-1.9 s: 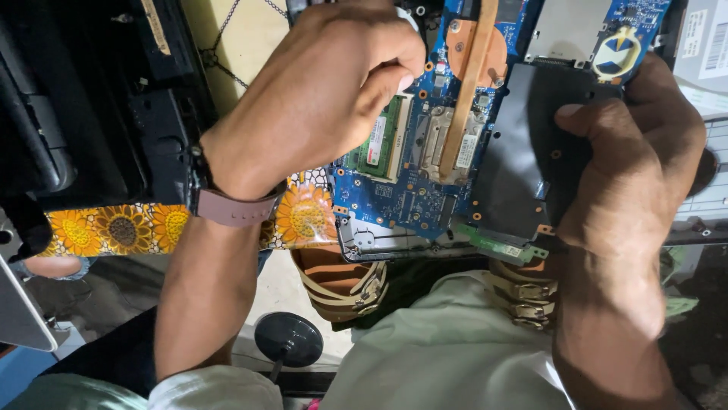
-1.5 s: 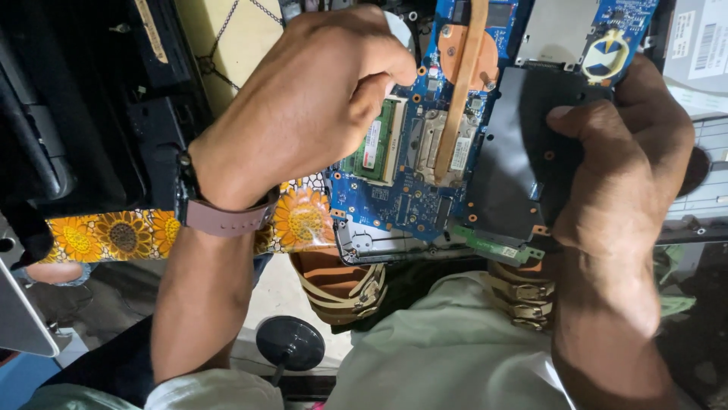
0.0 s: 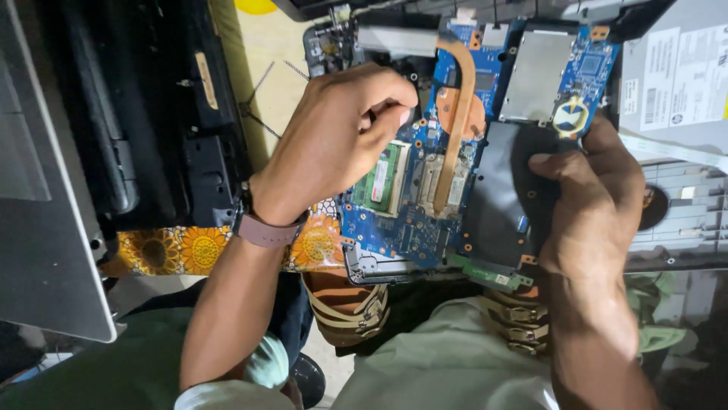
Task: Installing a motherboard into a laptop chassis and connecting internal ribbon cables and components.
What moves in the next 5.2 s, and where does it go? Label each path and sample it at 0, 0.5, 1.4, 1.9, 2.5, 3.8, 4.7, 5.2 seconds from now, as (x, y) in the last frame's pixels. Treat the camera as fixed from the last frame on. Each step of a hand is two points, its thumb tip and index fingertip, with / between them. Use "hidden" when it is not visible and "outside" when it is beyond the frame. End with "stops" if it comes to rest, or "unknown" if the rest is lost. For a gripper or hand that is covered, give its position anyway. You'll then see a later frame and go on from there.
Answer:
left hand: (397, 107)/(405, 112) (399, 127)/(417, 133) (397, 128)/(419, 124) (402, 128)/(419, 127) (403, 128)/(423, 131) (394, 119)/(420, 123) (383, 129)/(418, 131) (393, 130)/(416, 137)
right hand: (541, 163)/(549, 133) (534, 143)/(540, 114) (554, 139)/(591, 98) (552, 132)/(590, 88) (550, 126)/(586, 79) (548, 115)/(577, 64) (548, 115)/(574, 62) (545, 119)/(566, 62)

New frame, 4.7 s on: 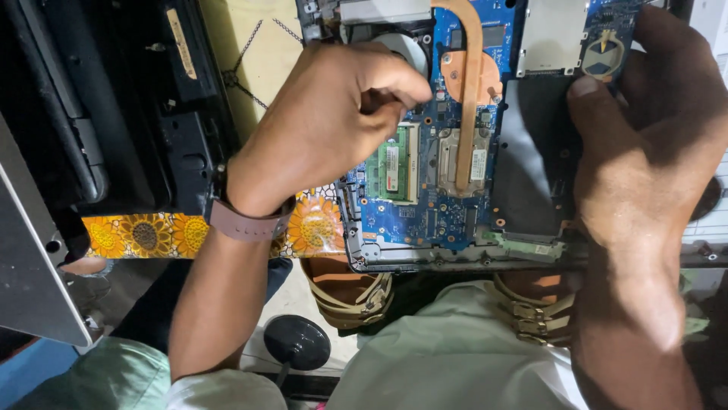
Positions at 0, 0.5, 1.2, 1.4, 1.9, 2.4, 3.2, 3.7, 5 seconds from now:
left hand: (385, 102)/(426, 105) (397, 104)/(423, 113) (400, 110)/(386, 121) (395, 104)/(371, 121) (371, 108)/(385, 124) (384, 109)/(389, 119) (400, 118)/(387, 126) (412, 113)/(390, 135) (418, 132)/(414, 113)
right hand: (582, 85)/(621, 18) (578, 90)/(612, 17) (575, 90)/(608, 20) (575, 85)/(610, 22) (579, 86)/(616, 18) (577, 86)/(613, 23) (579, 90)/(614, 24) (577, 89)/(619, 25) (581, 87)/(606, 27)

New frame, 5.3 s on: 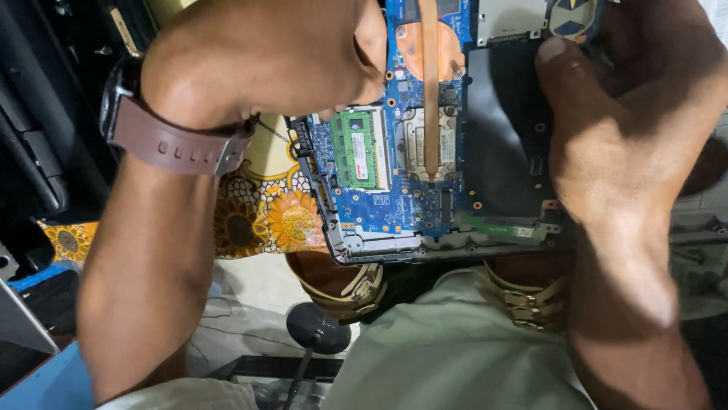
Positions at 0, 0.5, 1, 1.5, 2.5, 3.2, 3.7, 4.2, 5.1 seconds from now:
blue laptop motherboard with copper heat pipe: (449, 107) (451, 106) (455, 105) (458, 106) (453, 112) (472, 116) (471, 132) stops
left hand: (359, 97)/(364, 107) (369, 88)/(364, 101) (379, 73)/(316, 83) (384, 68)/(329, 86) (362, 73)/(323, 102) (308, 135)/(299, 96) (325, 151)/(316, 104) (288, 107)/(290, 62) (354, 103)/(355, 61)
right hand: (554, 43)/(588, 43) (551, 49)/outside (554, 43)/outside (558, 43)/outside (551, 41)/outside (602, 49)/outside (597, 85)/outside (592, 82)/outside (585, 82)/(637, 6)

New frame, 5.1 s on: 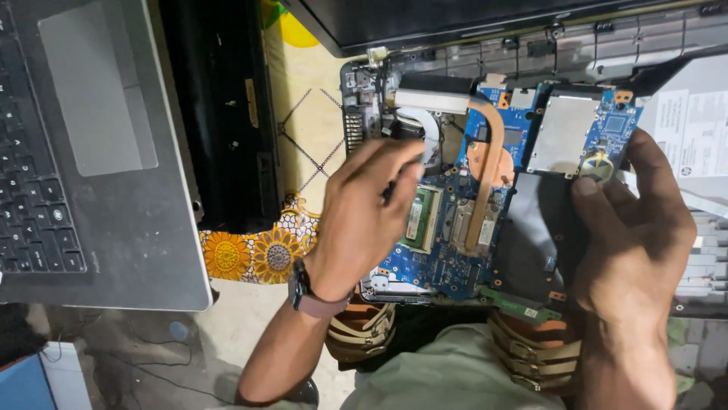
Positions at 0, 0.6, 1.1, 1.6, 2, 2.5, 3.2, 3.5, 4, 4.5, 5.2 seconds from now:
blue laptop motherboard with copper heat pipe: (494, 203) (492, 197) (481, 183) stops
left hand: (415, 169)/(421, 142) (419, 167)/(441, 156) (417, 158)/(435, 154) (427, 155)/(435, 154) (421, 159)/(434, 157) (411, 159)/(431, 158) (414, 156)/(434, 163) (413, 157)/(434, 162) (413, 159)/(433, 158) (409, 160)/(431, 163) (411, 165)/(420, 144)
right hand: (581, 182)/(614, 139) (575, 174)/(602, 126) (555, 146)/(580, 94) (551, 139)/(564, 87) (552, 141)/(554, 91) (558, 137)/(588, 140) (558, 135)/(578, 110) (554, 141)/(577, 99) (556, 142)/(576, 101) (551, 141)/(571, 102) (554, 142)/(574, 109)

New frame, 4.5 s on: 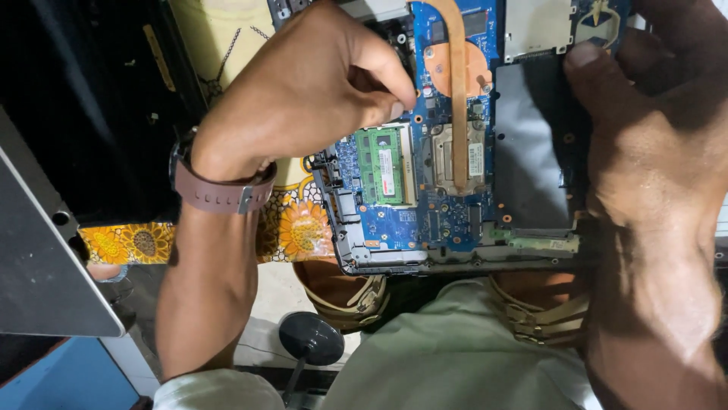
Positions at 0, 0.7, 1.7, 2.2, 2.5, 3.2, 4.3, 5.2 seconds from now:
left hand: (382, 107)/(411, 108) (387, 112)/(394, 82) (367, 108)/(401, 117) (351, 111)/(362, 120) (357, 118)/(404, 100) (370, 111)/(377, 132) (370, 112)/(383, 116) (381, 99)/(389, 114)

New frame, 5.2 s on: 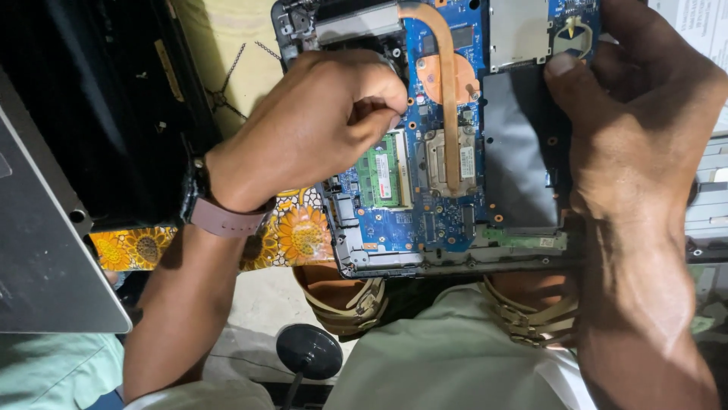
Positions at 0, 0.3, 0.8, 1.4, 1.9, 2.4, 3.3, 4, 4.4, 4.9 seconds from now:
left hand: (376, 106)/(384, 120) (373, 107)/(383, 121) (382, 112)/(384, 124) (367, 111)/(382, 127) (373, 117)/(391, 114) (359, 110)/(386, 117) (410, 155)/(385, 130) (413, 145)/(397, 124) (389, 105)/(393, 121) (392, 97)/(394, 118)
right hand: (553, 61)/(560, 7) (551, 60)/(560, 4) (549, 62)/(558, 17) (555, 59)/(578, 37) (556, 60)/(590, 26) (553, 61)/(582, 28) (555, 56)/(591, 70) (551, 62)/(565, 20) (552, 55)/(559, 31) (553, 57)/(562, 12)

